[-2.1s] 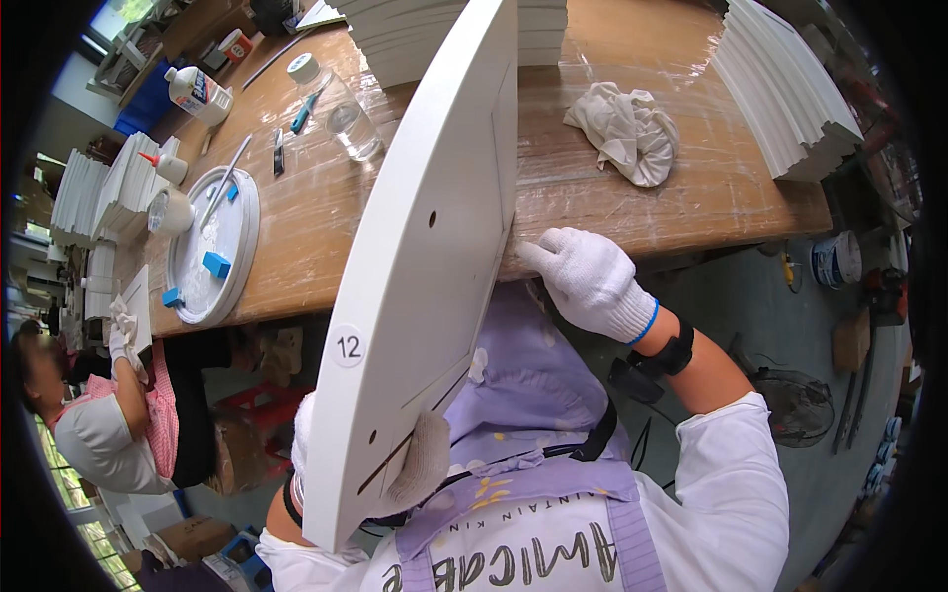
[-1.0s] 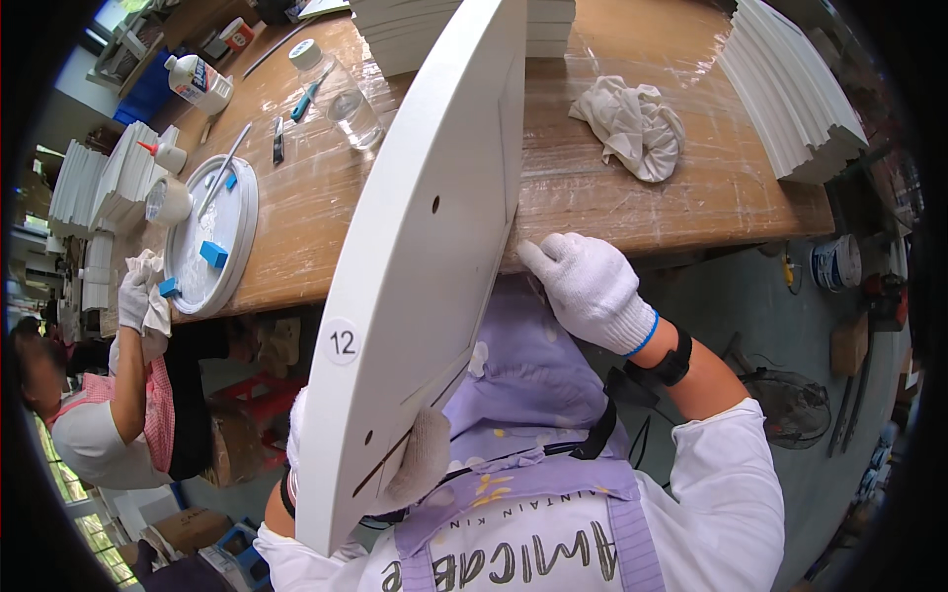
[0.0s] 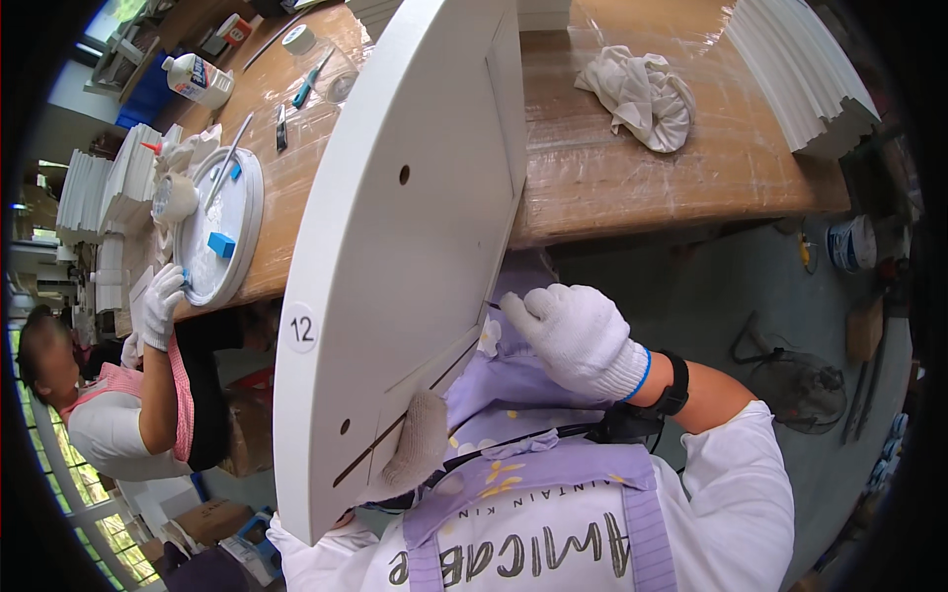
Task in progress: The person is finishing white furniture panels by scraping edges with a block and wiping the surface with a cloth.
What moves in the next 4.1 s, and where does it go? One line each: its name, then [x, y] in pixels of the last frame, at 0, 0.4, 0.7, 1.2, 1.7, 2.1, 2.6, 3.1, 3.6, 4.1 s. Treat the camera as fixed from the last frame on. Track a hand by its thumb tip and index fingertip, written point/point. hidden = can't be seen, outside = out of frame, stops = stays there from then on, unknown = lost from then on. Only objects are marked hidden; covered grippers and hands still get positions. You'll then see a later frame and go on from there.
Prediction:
white framed furniture panel: [422, 252] [422, 257] [412, 253] [390, 263] [388, 262] [387, 263] [406, 236] [376, 199] [419, 217] [421, 241]
flat metal scraper blade: [495, 305] [486, 323] [490, 325] [478, 329] [485, 329] [494, 324] [519, 297] [538, 256] [481, 278] [463, 288]
left hand: [407, 398]/[403, 365] [406, 397]/[408, 366] [343, 407]/[317, 375] [313, 422]/[284, 395] [314, 424]/[289, 396] [318, 422]/[297, 394] [379, 394]/[365, 358] [270, 123]/[285, 82] [431, 30]/[412, 12] [394, 70]/[407, 41]
right hand: [534, 334]/[511, 307] [523, 348]/[505, 326] [523, 338]/[494, 323] [519, 343]/[492, 329] [521, 347]/[492, 322] [523, 337]/[499, 317] [536, 310]/[515, 288] [551, 270]/[539, 256] [521, 292]/[503, 271] [502, 319]/[485, 291]

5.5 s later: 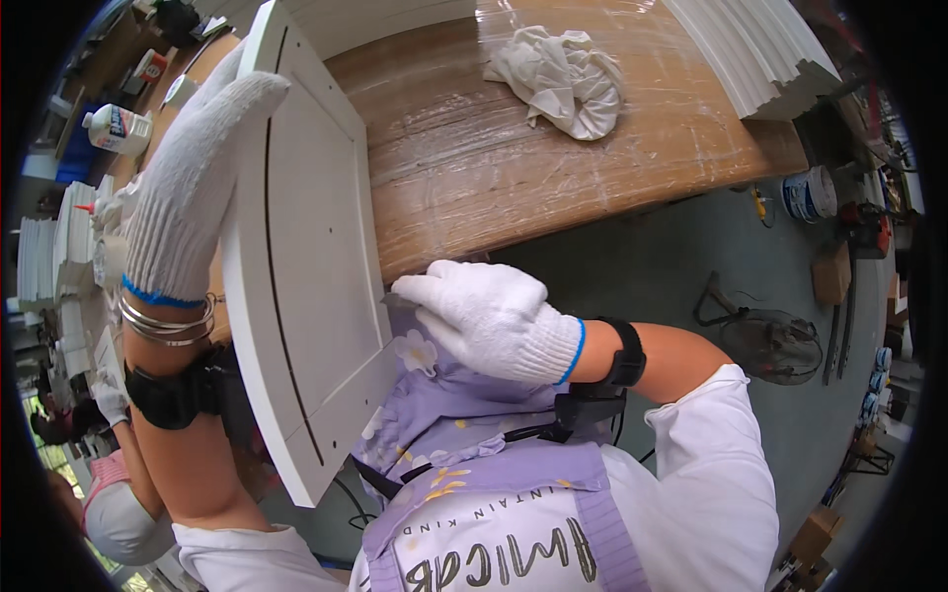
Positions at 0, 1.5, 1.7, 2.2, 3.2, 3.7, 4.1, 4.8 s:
white framed furniture panel: [314, 259] [326, 281] [308, 304] [330, 258] [366, 192] [302, 232] [325, 270] [369, 281]
flat metal scraper blade: [397, 300] [397, 312] [386, 319] [410, 304] [429, 279] [438, 267] [446, 287] [454, 304]
left hand: [267, 100]/[268, 73] [294, 73]/[288, 27] [275, 81]/[273, 35] unknown
right hand: [434, 313]/[415, 292] [420, 326]/[410, 306] [416, 329]/[400, 306] [435, 314]/[427, 301] [435, 313]/[411, 313] [448, 270]/[447, 272] [430, 287]/[426, 291] [445, 297]/[442, 297]

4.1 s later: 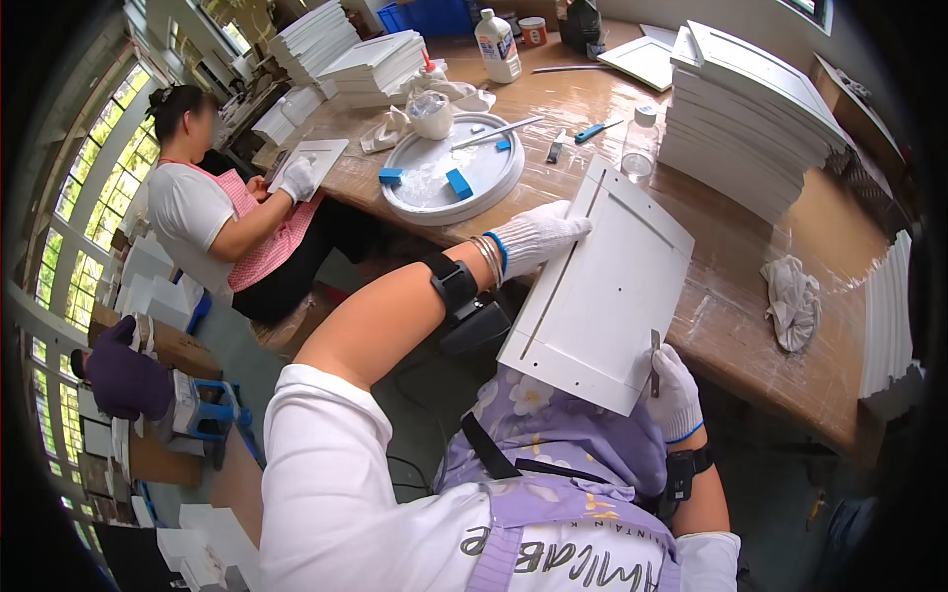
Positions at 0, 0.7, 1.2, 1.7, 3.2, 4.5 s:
white framed furniture panel: [607, 289] [616, 320] [607, 318] [571, 284] [590, 305] [581, 309]
flat metal scraper blade: [655, 363] [652, 376] [639, 382] [667, 348] [661, 322] [545, 409]
left hand: [581, 227]/[575, 228] [526, 344]/[530, 324] [524, 358]/[543, 343] [479, 331]/[478, 300] [489, 379]/[497, 344] [518, 369]/[523, 339]
right hand: [647, 355]/[641, 355] [652, 367]/[648, 367] [641, 371]/[636, 370] [670, 364]/[674, 354] [671, 339]/[667, 324] [570, 435]/[558, 406]

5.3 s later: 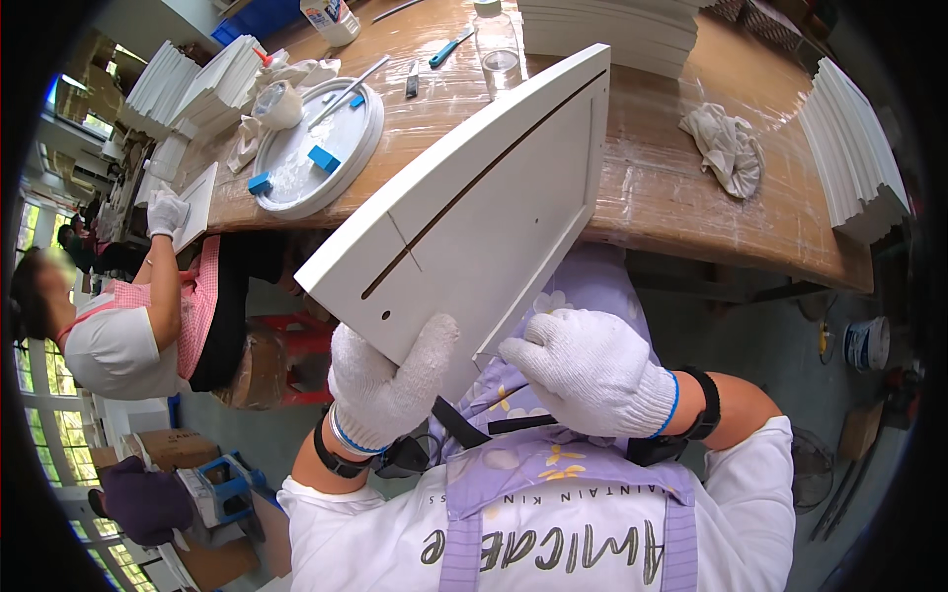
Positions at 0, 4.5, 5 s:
flat metal scraper blade: [492, 354] [567, 271] [559, 315]
right hand: [540, 364]/[511, 343] [610, 279]/[599, 263] [604, 318]/[583, 301]

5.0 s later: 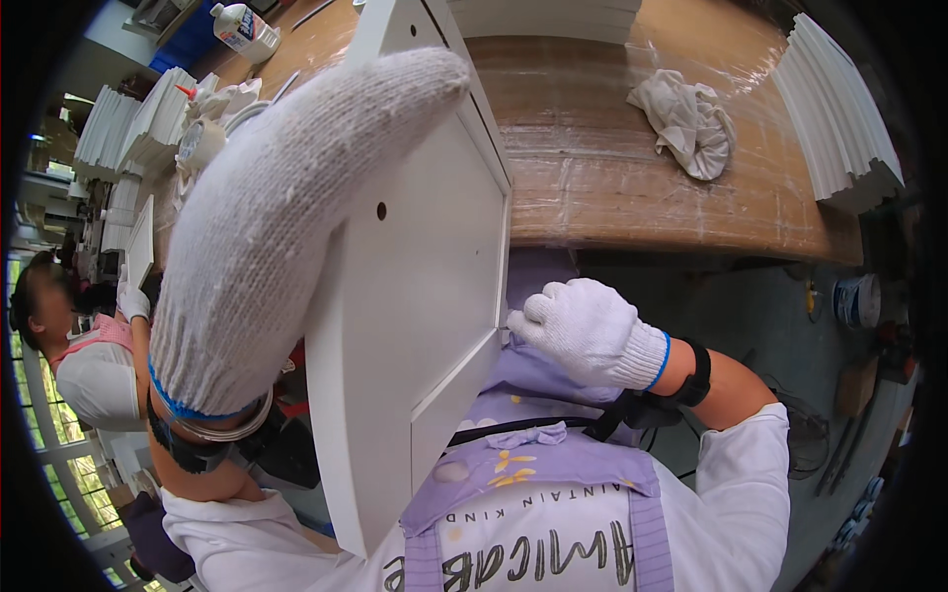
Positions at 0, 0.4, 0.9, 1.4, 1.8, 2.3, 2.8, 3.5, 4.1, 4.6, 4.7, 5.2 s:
white framed furniture panel: hidden hidden [409, 290] [440, 294] [450, 283] [555, 300] [539, 234] [535, 198] [545, 194] [534, 189] stops
flat metal scraper blade: [504, 327] [536, 283] [546, 193] [602, 159] [598, 107] [602, 114] [602, 114] [602, 114] hidden hidden hidden hidden
crumpled white cloth: [683, 123] [683, 123] [683, 123] [683, 123] [683, 123] [683, 123] [683, 123] [712, 119] [447, 294] [458, 266] [523, 242] [700, 160]
right hand: [544, 337]/[519, 322] [566, 303]/[542, 286] [547, 180]/[523, 167] [588, 140]/[576, 133] [587, 113]/[593, 79] [689, 251]/[658, 240] [660, 221]/[637, 208] [709, 108]/[714, 83] [470, 314]/[445, 294] [437, 298]/[413, 269] [522, 269]/[509, 237] [706, 167]/[706, 139]

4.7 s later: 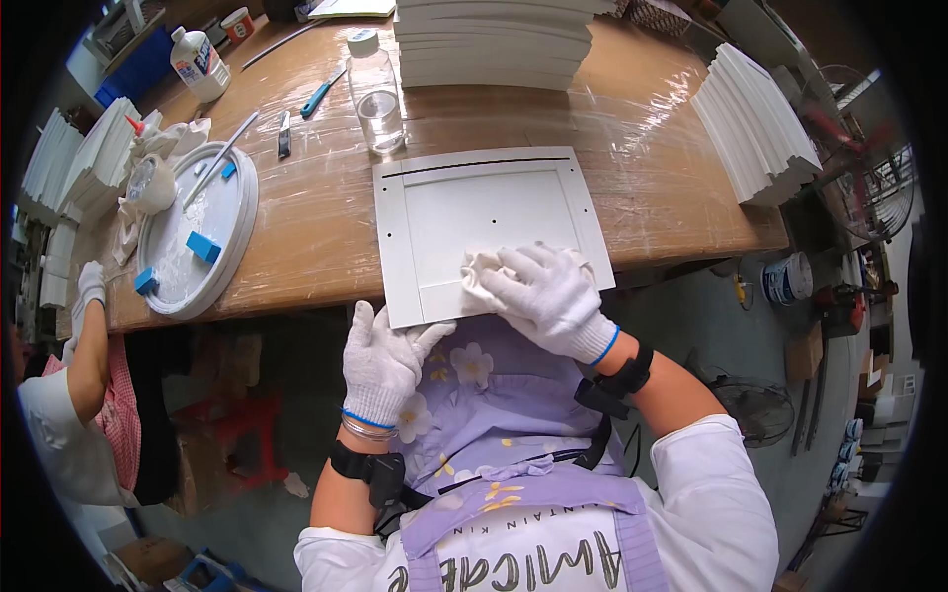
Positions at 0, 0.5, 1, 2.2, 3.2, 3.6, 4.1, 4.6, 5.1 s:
white framed furniture panel: [493, 226] [493, 226] [493, 226] [493, 226] [493, 226] [512, 223] stops
crumpled white cloth: [504, 277] [642, 188] [634, 194] [630, 187] [614, 266] [570, 268] [535, 274] [457, 294] [521, 273]
clear plastic bottle with white cap: [376, 96] [376, 96] [370, 100] [469, 275] [293, 165] stops
left hand: [355, 298]/[418, 285] [348, 278]/[346, 269] [397, 105]/[335, 76] [429, 282]/[462, 236] [367, 236]/[353, 214] [425, 242]/[423, 223] stops
right hand: [503, 303]/[491, 273] [647, 194]/[646, 169] [639, 210]/[634, 185] [636, 206]/[634, 181] [611, 228]/[614, 219] [560, 257]/[572, 265] [528, 265]/[545, 265] [467, 309]/[464, 304] [515, 266]/[526, 272]

